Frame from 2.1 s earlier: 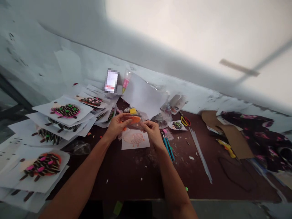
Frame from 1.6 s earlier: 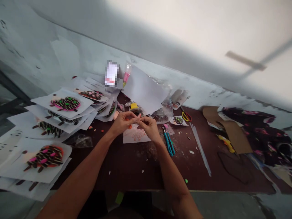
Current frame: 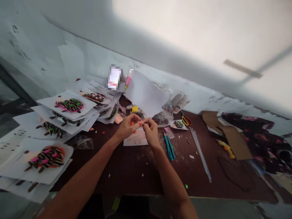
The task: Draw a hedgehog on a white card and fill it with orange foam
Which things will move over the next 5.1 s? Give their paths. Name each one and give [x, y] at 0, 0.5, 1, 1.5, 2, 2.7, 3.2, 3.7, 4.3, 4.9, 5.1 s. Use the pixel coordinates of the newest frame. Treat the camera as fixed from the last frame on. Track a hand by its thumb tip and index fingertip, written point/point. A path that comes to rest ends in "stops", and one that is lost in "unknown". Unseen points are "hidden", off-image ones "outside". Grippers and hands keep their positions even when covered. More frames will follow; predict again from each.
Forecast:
orange foam clay lump: [141, 123] [139, 123] [139, 124] [140, 122] [139, 124] [142, 124] [140, 124] [138, 125] [137, 128] [140, 126] [139, 126]
left hand: [142, 123]/[139, 121] [140, 123]/[140, 124] [139, 122]/[138, 122] [141, 120]/[138, 121] [141, 122]/[138, 121] [138, 118]/[135, 119] [139, 119]/[135, 120] [140, 120]/[136, 121] [140, 121]/[136, 125] stops
right hand: [144, 124]/[143, 125] [143, 125]/[140, 124] [143, 124]/[141, 124] [143, 123]/[142, 122] [141, 126]/[140, 126] [143, 121]/[140, 120] [141, 122]/[140, 123] [137, 124]/[139, 127] [136, 128]/[138, 131] [142, 122]/[140, 126] [139, 123]/[139, 128]

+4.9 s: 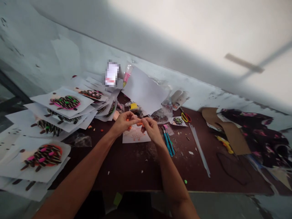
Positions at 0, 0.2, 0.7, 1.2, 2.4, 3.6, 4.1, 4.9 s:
left hand: [142, 120]/[135, 119] [142, 118]/[136, 122] [141, 119]/[137, 120] [139, 127]/[137, 125] [138, 117]/[132, 120] [139, 116]/[134, 119] [138, 115]/[134, 118] [139, 123]/[138, 121]

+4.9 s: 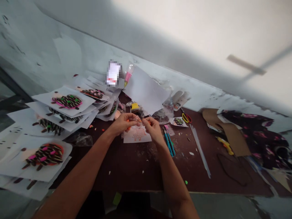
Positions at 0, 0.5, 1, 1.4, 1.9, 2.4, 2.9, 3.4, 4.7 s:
orange foam clay lump: [143, 122] [144, 124] [146, 123] [146, 124] [147, 126] [144, 125] [138, 130] stops
small clear plastic wrapper: [138, 121] [138, 123] [135, 117] [132, 117] [129, 117] [129, 114] hidden hidden hidden
left hand: [140, 123]/[139, 121] [140, 126]/[140, 122] [134, 114]/[136, 116] [133, 116]/[133, 117] [130, 116]/[133, 116] [128, 115]/[132, 115] [128, 114]/[131, 115] [128, 116]/[129, 117] [125, 124]/[132, 125]
right hand: [142, 119]/[143, 124] [144, 121]/[143, 126] [145, 120]/[143, 122] [143, 125]/[143, 120] [146, 123]/[145, 124] [143, 128]/[143, 126] [139, 131]/[139, 130] [137, 130]/[136, 130] [143, 131]/[139, 129]

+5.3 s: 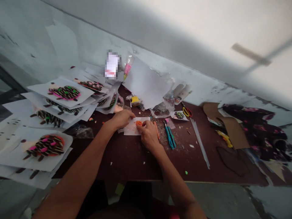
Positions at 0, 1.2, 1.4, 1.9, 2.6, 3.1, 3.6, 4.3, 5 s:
right hand: [142, 128]/[136, 126] [149, 130]/[141, 124] [147, 131]/[139, 126] [152, 131]/[143, 125] [149, 132]/[139, 127] [146, 129]/[140, 124] [149, 127]/[141, 122] [145, 126]/[139, 121] [149, 129]/[142, 123]

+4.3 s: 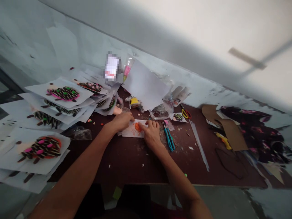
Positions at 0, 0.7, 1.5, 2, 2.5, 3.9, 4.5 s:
right hand: [144, 128]/[138, 123] [148, 131]/[141, 125] [145, 128]/[138, 122] [140, 127]/[135, 123] [136, 126]/[136, 124] stops

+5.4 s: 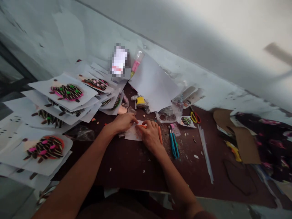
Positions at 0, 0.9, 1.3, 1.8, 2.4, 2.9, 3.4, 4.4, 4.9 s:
right hand: [141, 129]/[135, 126] [141, 128]/[137, 127] [144, 131]/[137, 128] [145, 130]/[139, 129] [147, 130]/[139, 126] [149, 131]/[141, 127] [150, 132]/[141, 129] [144, 128]/[137, 125] [145, 129]/[138, 126]

